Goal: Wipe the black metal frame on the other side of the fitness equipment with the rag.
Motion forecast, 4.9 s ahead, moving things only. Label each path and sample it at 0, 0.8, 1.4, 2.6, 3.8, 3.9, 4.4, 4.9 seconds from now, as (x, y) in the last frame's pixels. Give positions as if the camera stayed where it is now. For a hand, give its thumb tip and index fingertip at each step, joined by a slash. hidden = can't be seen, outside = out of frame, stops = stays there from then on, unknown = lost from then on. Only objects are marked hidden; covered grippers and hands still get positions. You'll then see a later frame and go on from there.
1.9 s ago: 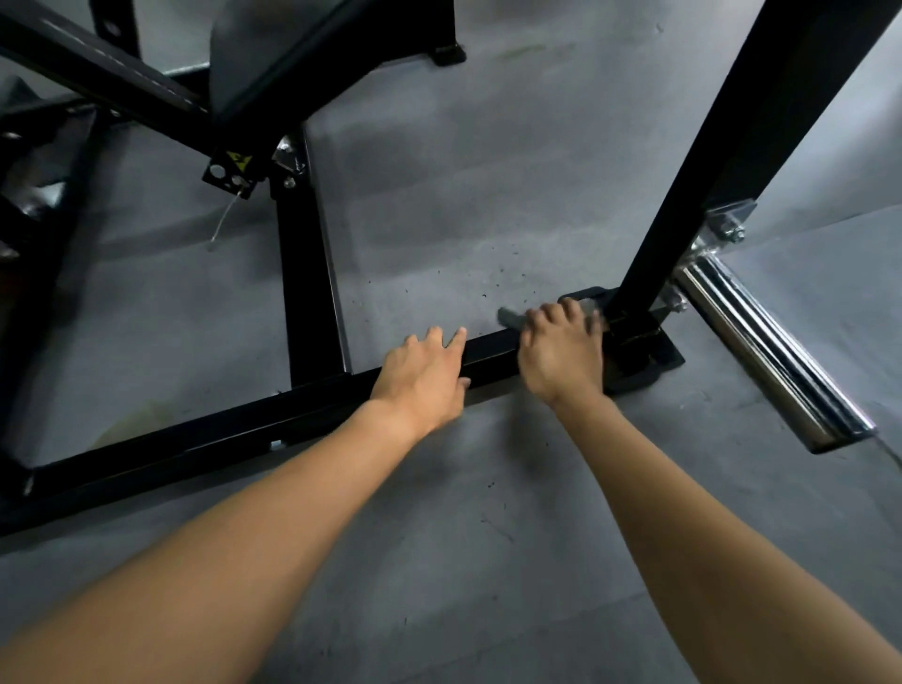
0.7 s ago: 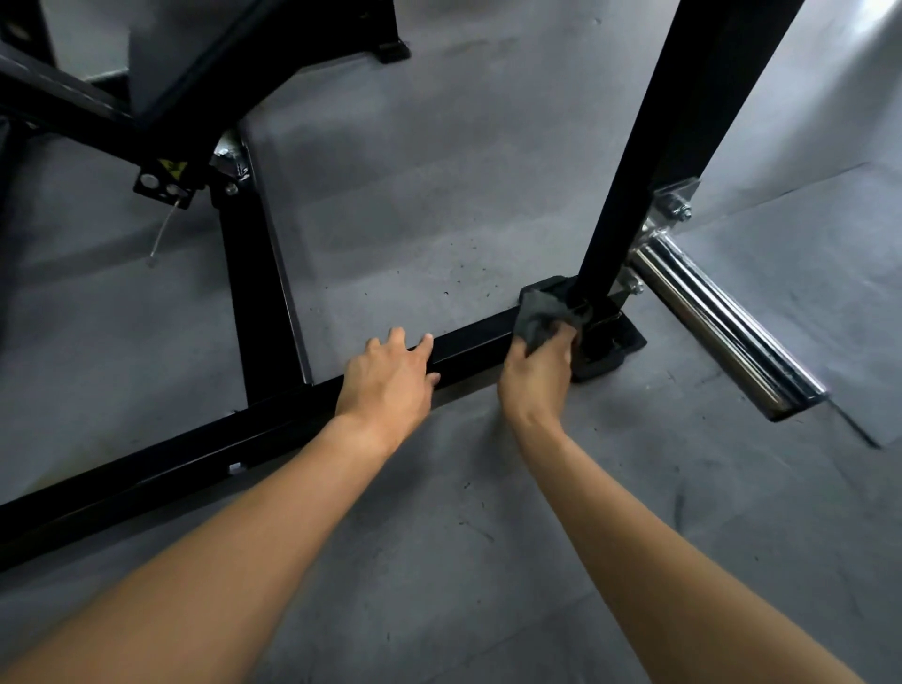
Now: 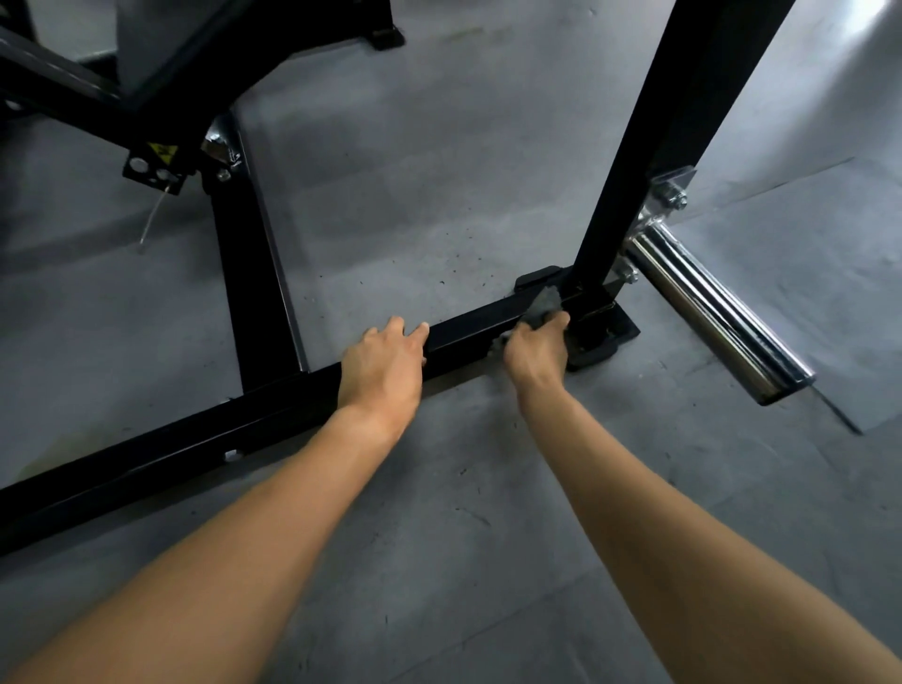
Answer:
gray rag: (536, 312) (385, 380) (294, 418) (233, 385) (12, 484) (9, 481) (20, 480) (5, 491)
left hand: (416, 350)/(417, 325) (266, 446)/(269, 396) (174, 492)/(177, 439) (147, 491)/(186, 428) (58, 572)/(18, 548) (55, 569)/(12, 545) (53, 581)/(3, 568) (73, 591)/(20, 567)
right hand: (529, 328)/(539, 321) (396, 375)/(408, 366) (287, 412)/(305, 402) (212, 419)/(222, 400) outside/(16, 490) outside/(25, 488) (1, 510)/(20, 486) (57, 552)/(5, 545)

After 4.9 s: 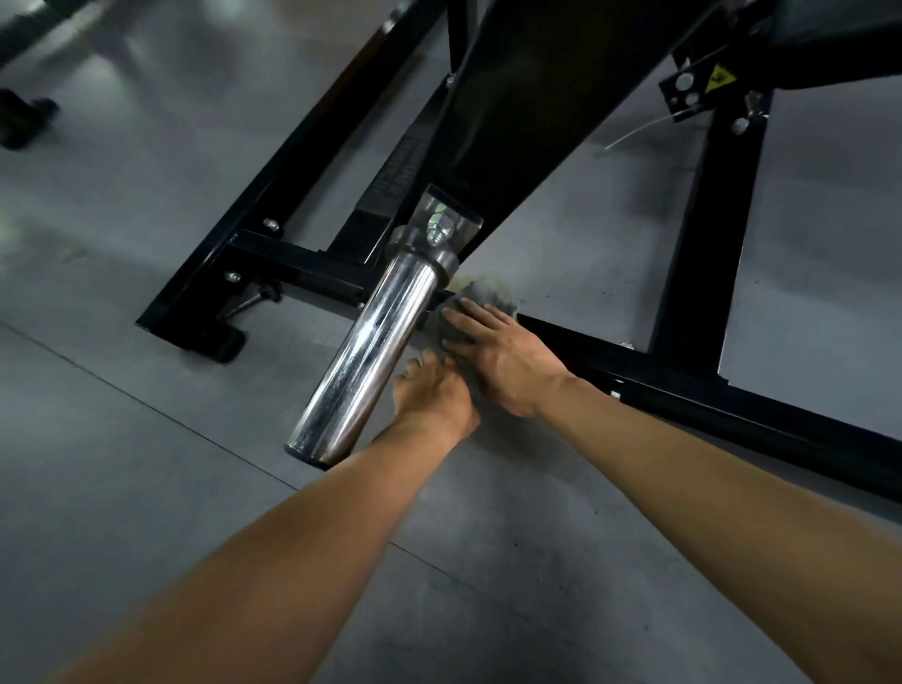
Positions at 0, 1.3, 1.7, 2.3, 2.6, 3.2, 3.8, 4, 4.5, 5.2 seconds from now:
gray rag: (476, 306) (543, 339) (624, 367) (593, 339) (545, 321) (598, 347) (702, 371) (694, 368) (682, 338) (692, 313)
left hand: (468, 402)/(445, 356) (511, 400)/(495, 372) (534, 372)/(524, 335) (520, 358)/(536, 326) (512, 378)/(532, 330) (509, 373)/(537, 325) (624, 382)/(614, 372) (614, 375)/(600, 374) (611, 382)/(605, 356) (602, 366)/(600, 353)
right hand: (477, 370)/(452, 339) (550, 396)/(523, 377) (646, 416)/(623, 373) (597, 329)/(599, 337) (545, 314)/(558, 320) (612, 346)/(607, 338) (686, 405)/(686, 375) (688, 391)/(691, 362) (661, 355)/(657, 327) (654, 339)/(655, 316)

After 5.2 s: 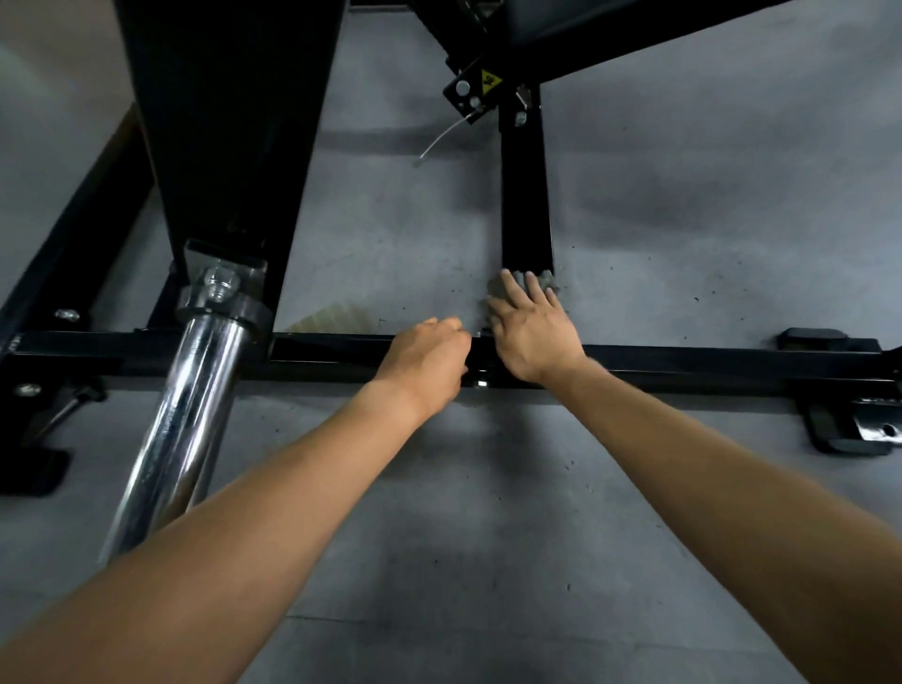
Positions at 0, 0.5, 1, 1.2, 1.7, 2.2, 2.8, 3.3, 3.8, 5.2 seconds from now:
gray rag: (523, 289) (532, 304) (539, 304) (538, 291) (519, 279) (521, 264) (524, 266) (534, 256) (524, 201) (528, 176)
left hand: (459, 361)/(456, 349) (460, 356)/(459, 346) (461, 362)/(472, 331) (464, 361)/(477, 328) (464, 357)/(481, 326) (462, 354)/(476, 326) (515, 318)/(505, 306) (536, 299)/(510, 274) (540, 276)/(508, 249) (542, 277)/(503, 246)
right hand: (498, 322)/(497, 300) (522, 332)/(537, 311) (541, 322)/(562, 299) (545, 302)/(562, 276) (498, 314)/(492, 288) (487, 298)/(487, 281) (518, 302)/(508, 262) (542, 284)/(526, 261) (517, 226)/(506, 204) (506, 186)/(498, 173)

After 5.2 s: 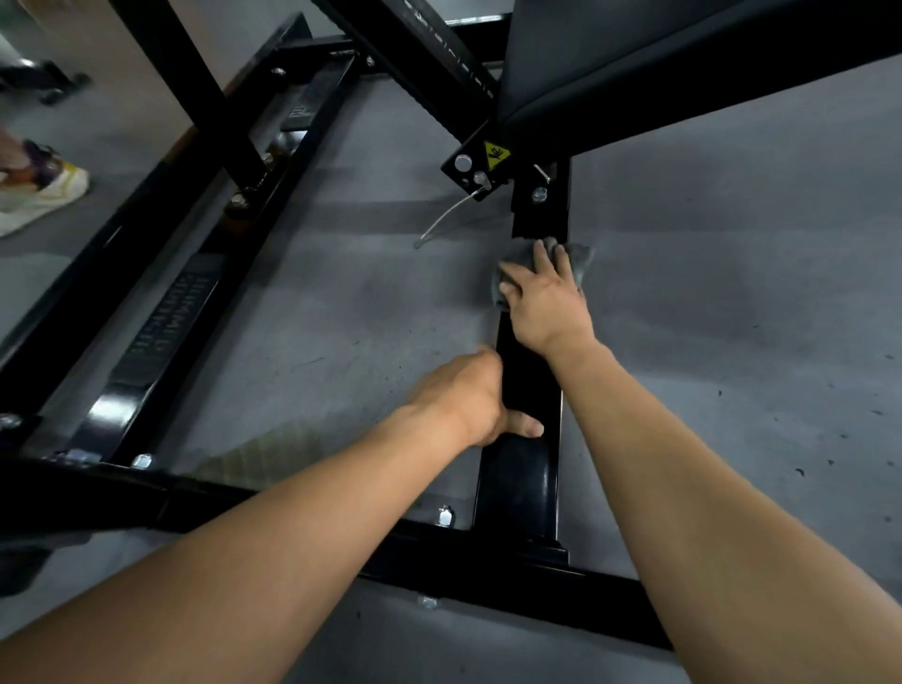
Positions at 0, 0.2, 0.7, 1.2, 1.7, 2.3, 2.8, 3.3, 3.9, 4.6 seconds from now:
gray rag: (543, 272) (547, 283) (556, 283) (557, 377) (542, 548) (393, 573) outside outside outside outside
left hand: (544, 430)/(496, 372) (544, 433)/(492, 365) (542, 428)/(494, 372) (481, 484)/(488, 419) (435, 600)/(455, 540) outside/(371, 622) outside outside outside outside
right hand: (511, 286)/(505, 266) (536, 311)/(546, 279) (543, 326)/(561, 265) (558, 430)/(561, 364) (566, 577)/(570, 541) (385, 617)/(404, 563) outside outside outside outside

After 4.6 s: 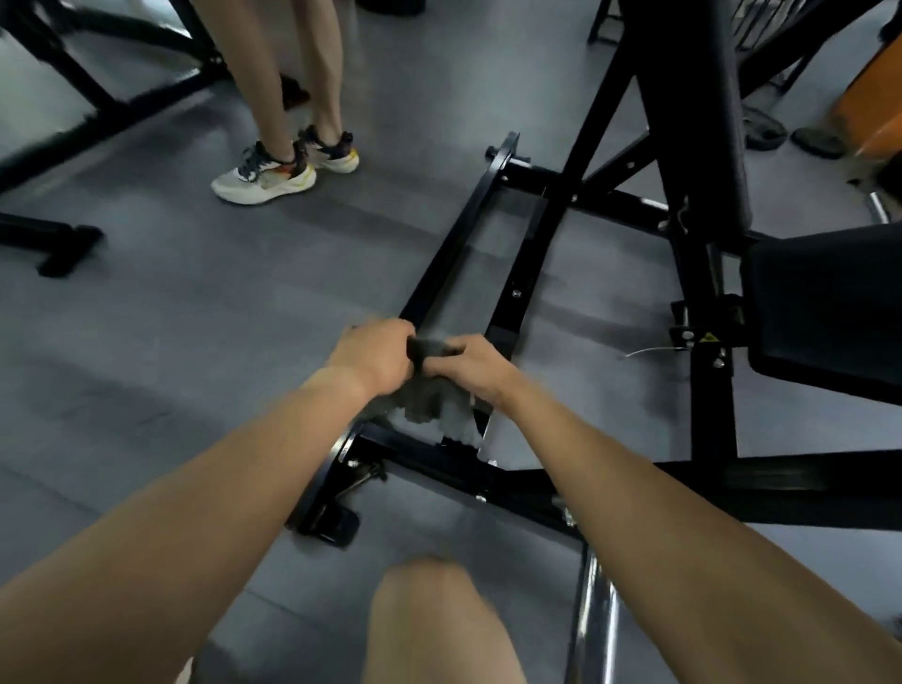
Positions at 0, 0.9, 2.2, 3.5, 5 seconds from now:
gray rag: (430, 386) (463, 391) (476, 482) (479, 452) (446, 448)
left hand: (398, 361)/(402, 354) (470, 356)/(470, 383) (445, 431)/(452, 427) (412, 462)/(430, 445) (386, 455)/(401, 437)
right hand: (422, 377)/(433, 378) (481, 381)/(475, 376) (483, 466)/(490, 465) (449, 454)/(465, 438) (428, 461)/(446, 452)

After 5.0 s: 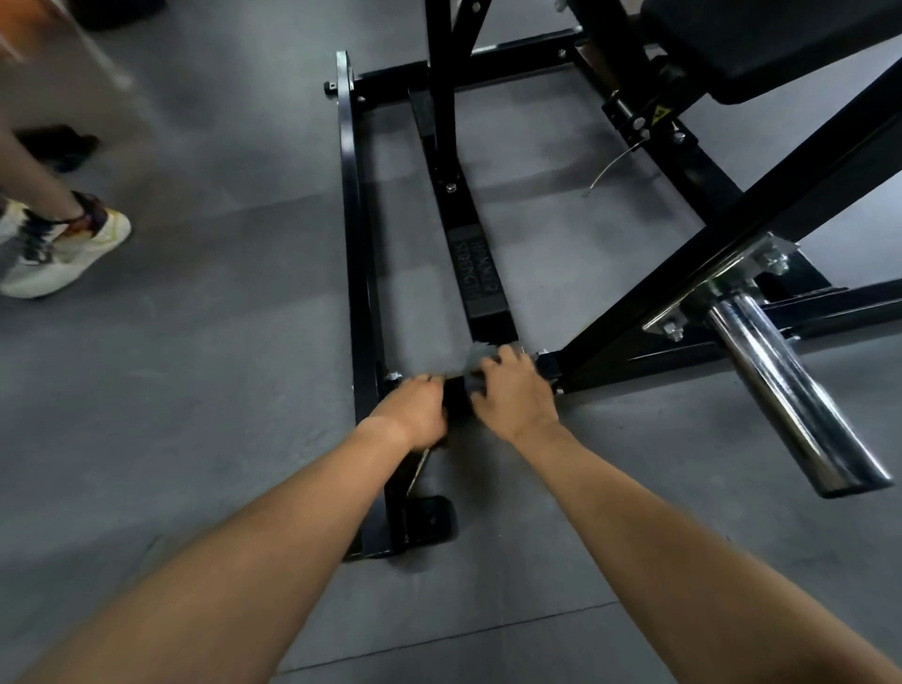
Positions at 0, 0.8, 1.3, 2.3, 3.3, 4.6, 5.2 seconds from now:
gray rag: (493, 364) (425, 383) (454, 385) (482, 398) (414, 395) (350, 366) (358, 403)
left hand: (437, 413)/(438, 388) (377, 465)/(376, 432) (372, 479)/(368, 423) (390, 488)/(367, 478) (382, 489)/(359, 433) (306, 470)/(302, 459) (302, 468)/(307, 456)
right hand: (484, 389)/(495, 370) (412, 405)/(410, 390) (450, 412)/(450, 383) (469, 424)/(484, 428) (410, 387)/(426, 387) (344, 429)/(360, 413) (347, 454)/(364, 435)

